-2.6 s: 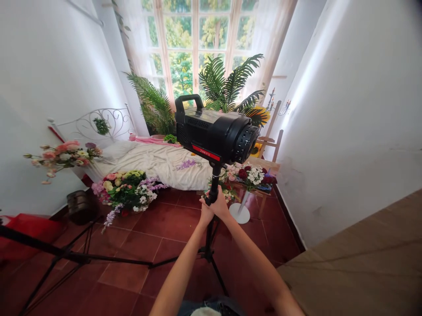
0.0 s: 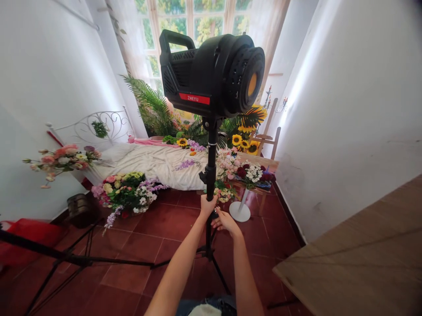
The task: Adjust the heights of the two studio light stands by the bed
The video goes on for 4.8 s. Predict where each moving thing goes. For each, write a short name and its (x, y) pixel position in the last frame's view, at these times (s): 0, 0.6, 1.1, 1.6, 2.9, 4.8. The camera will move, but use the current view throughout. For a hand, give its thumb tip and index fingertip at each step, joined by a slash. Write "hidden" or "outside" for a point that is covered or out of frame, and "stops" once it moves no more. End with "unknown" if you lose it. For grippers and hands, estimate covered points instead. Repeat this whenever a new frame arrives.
black studio light with red label on tripod stand: (212, 154) (212, 156) (213, 155) (213, 158) (213, 155) (228, 162)
left hand: (217, 196)/(214, 202) (217, 198)/(215, 203) (217, 197)/(217, 202) (218, 198)/(216, 204) (219, 197)/(218, 202) (166, 238)/(170, 237)

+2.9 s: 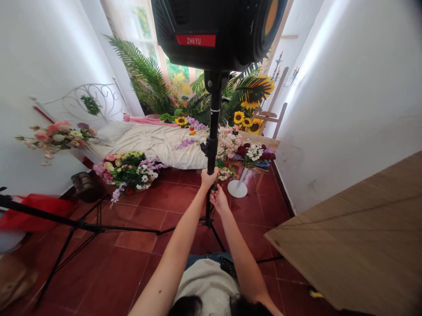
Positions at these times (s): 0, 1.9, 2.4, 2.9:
black studio light with red label on tripod stand: (213, 127) (229, 135) (229, 135) hidden
left hand: (219, 170)/(217, 175) (168, 207)/(171, 206) (82, 277)/(84, 278) (2, 291)/(6, 293)
right hand: (218, 184)/(214, 192) (212, 191)/(209, 199) unknown

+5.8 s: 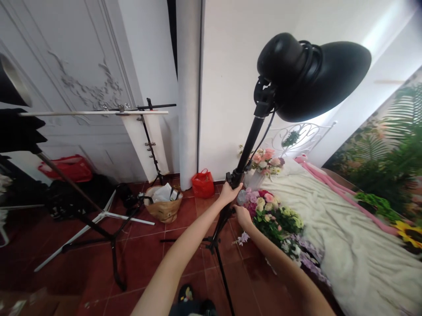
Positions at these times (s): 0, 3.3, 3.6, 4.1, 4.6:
black dome lamp on tripod stand: (241, 167) (233, 185) stops
left hand: (242, 185)/(240, 187) (238, 204)/(235, 205) stops
right hand: (234, 213)/(232, 210) (242, 266)/(239, 264) (239, 214)/(237, 215) (237, 207)/(234, 214) (240, 208)/(239, 209)

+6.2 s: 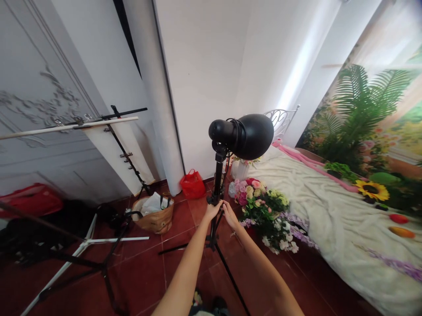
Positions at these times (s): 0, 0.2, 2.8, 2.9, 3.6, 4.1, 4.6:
black dome lamp on tripod stand: (218, 180) (218, 180) (244, 247) (244, 247) (244, 247) (244, 247) hidden

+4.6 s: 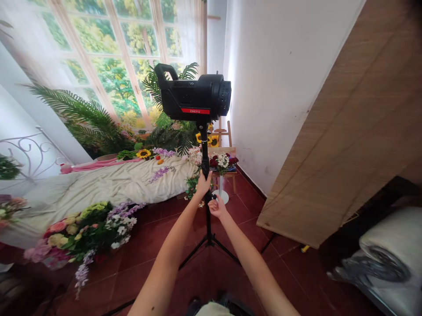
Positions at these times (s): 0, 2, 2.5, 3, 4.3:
black studio light with red label on tripod stand: (205, 160) (205, 164) (206, 171) stops
left hand: (212, 172)/(209, 172) (212, 181)/(211, 185) (213, 182)/(212, 183) (212, 185)/(212, 187) (212, 185)/(211, 189)

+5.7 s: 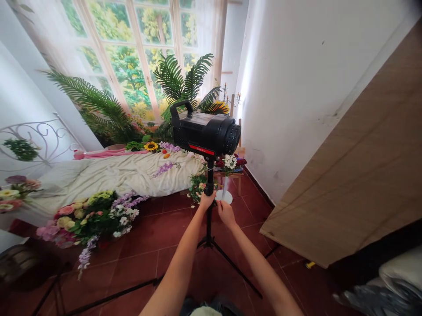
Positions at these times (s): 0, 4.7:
left hand: (215, 191)/(215, 195) outside
right hand: (217, 202)/(218, 207) outside

